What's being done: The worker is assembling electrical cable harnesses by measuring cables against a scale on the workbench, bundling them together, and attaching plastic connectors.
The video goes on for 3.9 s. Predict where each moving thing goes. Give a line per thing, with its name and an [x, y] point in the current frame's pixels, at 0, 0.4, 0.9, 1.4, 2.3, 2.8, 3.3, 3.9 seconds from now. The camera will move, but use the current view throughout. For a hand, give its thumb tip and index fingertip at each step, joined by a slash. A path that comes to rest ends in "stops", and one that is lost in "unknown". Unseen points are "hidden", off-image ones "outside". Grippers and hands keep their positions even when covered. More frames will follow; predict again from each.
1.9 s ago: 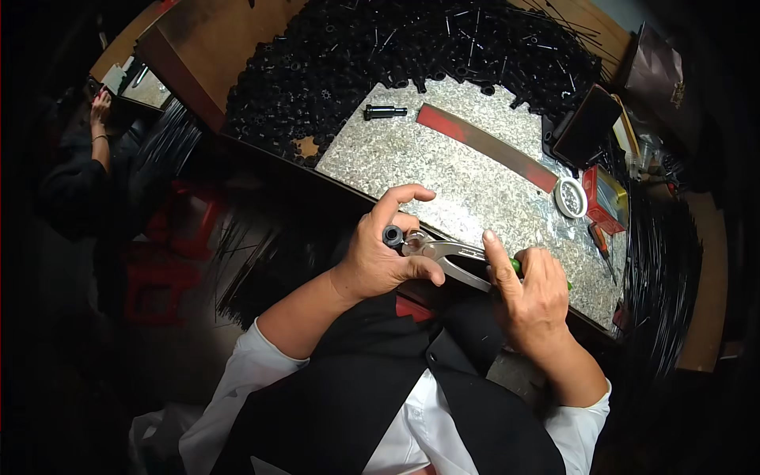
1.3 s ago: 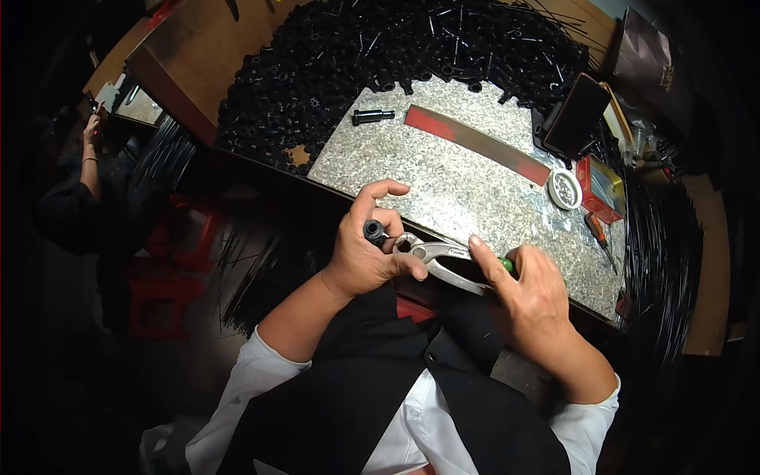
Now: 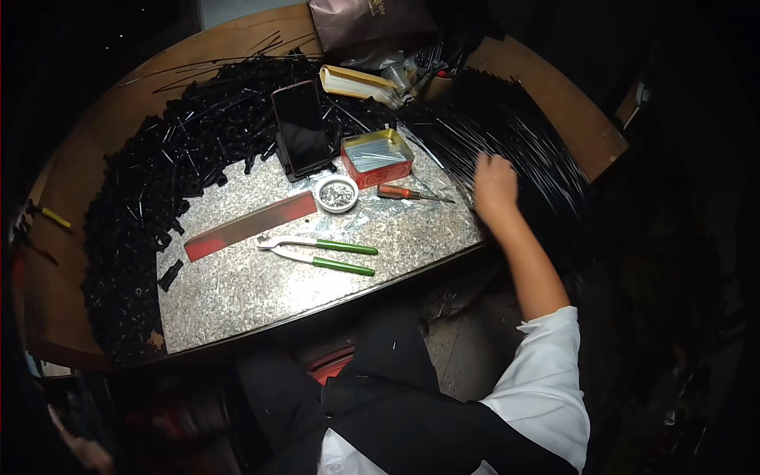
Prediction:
bundle of thin black hinged ribs: hidden hidden [517, 165] [524, 129] [519, 78] [506, 51] [410, 21] [458, 13]
right hand: [487, 176]/[488, 161] [519, 186]/[521, 173] [522, 169]/[528, 171] [536, 135]/[544, 131] [533, 81]/[547, 85] [521, 62]/[532, 62] [412, 18]/[419, 24] [453, 10]/[466, 21]

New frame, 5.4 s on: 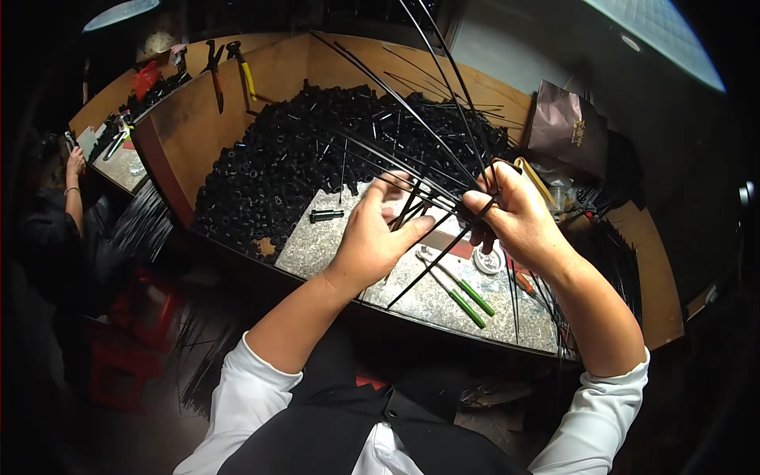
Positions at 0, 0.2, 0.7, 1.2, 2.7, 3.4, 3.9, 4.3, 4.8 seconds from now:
bundle of thin black hinged ribs: [457, 196] [462, 201] [455, 201] [431, 215] [404, 203] [412, 211] [465, 187] [427, 221] [410, 269]
left hand: [426, 222]/[406, 183] [424, 262]/[390, 224] [422, 277]/[412, 248] [421, 231]/[441, 251] [401, 194]/[426, 182] [426, 194]/[427, 188] [472, 162]/[473, 155] [446, 230]/[455, 219] [417, 311]/[442, 269]
right hand: [465, 195]/[482, 200] [466, 186]/[482, 194] [453, 185]/[465, 198] [432, 213]/[445, 210] [430, 230]/[432, 222] [458, 292]/[456, 264] [488, 292]/[474, 287] [432, 318]/[441, 318] [404, 325]/[409, 327]

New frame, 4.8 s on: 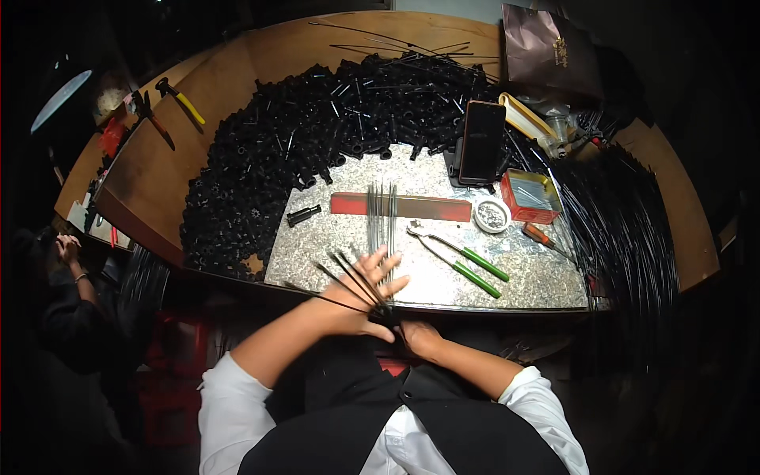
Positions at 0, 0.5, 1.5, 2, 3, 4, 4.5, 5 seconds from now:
bundle of thin black hinged ribs: [381, 273] [392, 258] [425, 251] [422, 258] [424, 249] [439, 240] stops
left hand: [387, 332]/[406, 277] [397, 300]/[407, 255] [432, 310]/[434, 255] [432, 316]/[434, 257] [431, 309]/[437, 250] [444, 308]/[450, 245] unknown
right hand: [395, 330]/[403, 329] [415, 328]/[413, 314] [531, 262]/[532, 248] [548, 200]/[543, 197] [530, 179]/[526, 171] [471, 191]/[459, 180] [474, 184]/[473, 183] [468, 182]/[466, 182]

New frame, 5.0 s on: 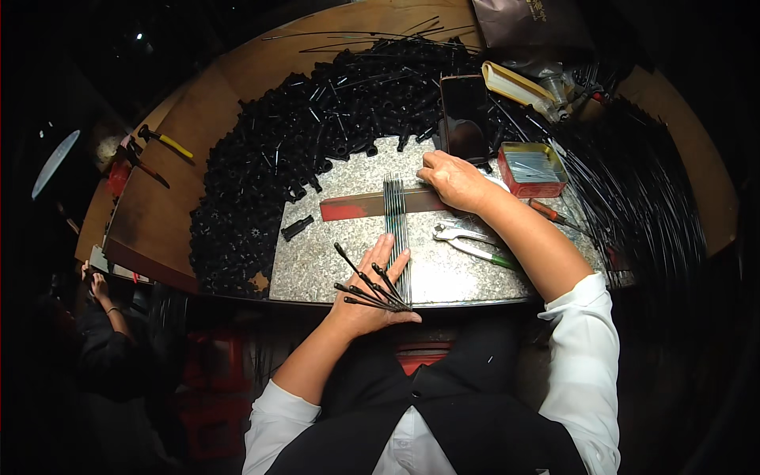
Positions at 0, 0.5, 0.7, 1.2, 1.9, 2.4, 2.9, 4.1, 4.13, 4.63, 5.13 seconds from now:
bundle of thin black hinged ribs: [398, 247] [397, 248] [396, 248] [385, 254] [371, 261] [370, 265] [370, 262] [382, 253] [382, 253] hidden hidden
right hand: [428, 180]/[429, 178] [427, 183]/[427, 182] [425, 181]/[426, 180] [420, 182]/[412, 176] [521, 165]/[515, 166] [520, 173]/[522, 174] [441, 179]/[424, 169] [413, 186]/[409, 181] [412, 186]/[409, 183] [408, 181]/[396, 173] [409, 180]/[395, 173]

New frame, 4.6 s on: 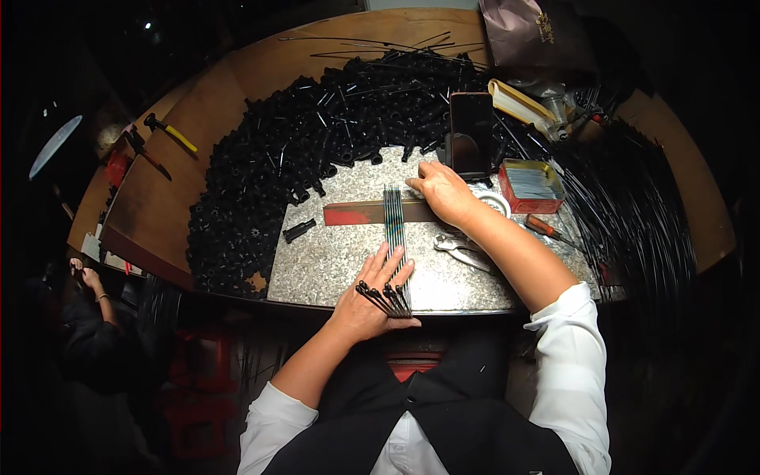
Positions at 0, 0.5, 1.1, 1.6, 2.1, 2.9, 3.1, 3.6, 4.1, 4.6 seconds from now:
bundle of thin black hinged ribs: hidden hidden hidden [393, 250] [384, 256] [321, 368] [323, 366] [318, 371] [318, 371] [328, 367]
thin silver wire: hidden hidden hidden hidden hidden [499, 206] [472, 236] [335, 366] [340, 363] [362, 374]
right hand: [422, 188]/[410, 180] [423, 187]/[409, 180] [420, 186]/[413, 182] [411, 187]/[395, 179] [534, 182]/[530, 180] [514, 210]/[519, 200] [448, 326]/[400, 315] [401, 373]/[344, 365] [406, 370]/[352, 361] [426, 371]/[375, 373]

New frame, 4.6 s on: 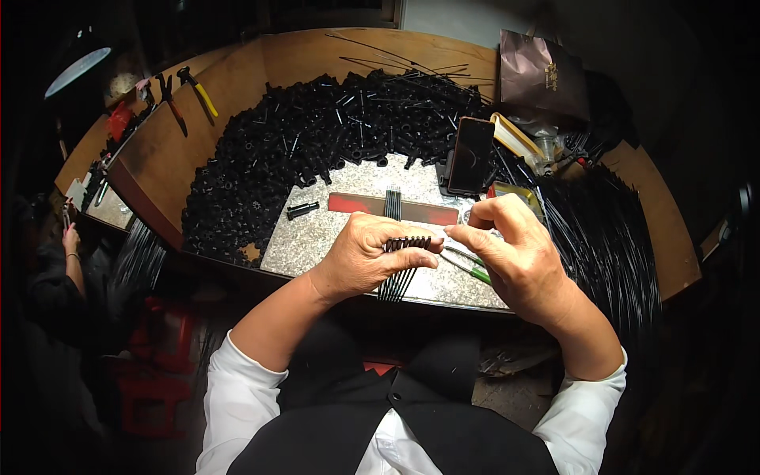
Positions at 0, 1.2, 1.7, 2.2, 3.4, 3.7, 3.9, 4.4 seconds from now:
bundle of thin black hinged ribs: [397, 249] [393, 240] [400, 240] [406, 252] [387, 262] [458, 220] [439, 233] [376, 268]
thin silver wire: [437, 240] [408, 231] [411, 229] [406, 231] hidden hidden hidden hidden
left hand: [429, 259]/[439, 241] [413, 254]/[412, 232] [426, 263]/[426, 232] [391, 320]/[405, 264] [347, 241]/[359, 243] [396, 290]/[406, 288] [373, 253]/[378, 246] [384, 252]/[392, 226]
right hand: [479, 243]/[457, 225] [456, 234]/[422, 222] [432, 234]/[413, 198] [428, 235]/[430, 224] [424, 252]/[396, 254] [451, 201]/[439, 215] [405, 255]/[410, 258] [353, 314]/[354, 305]

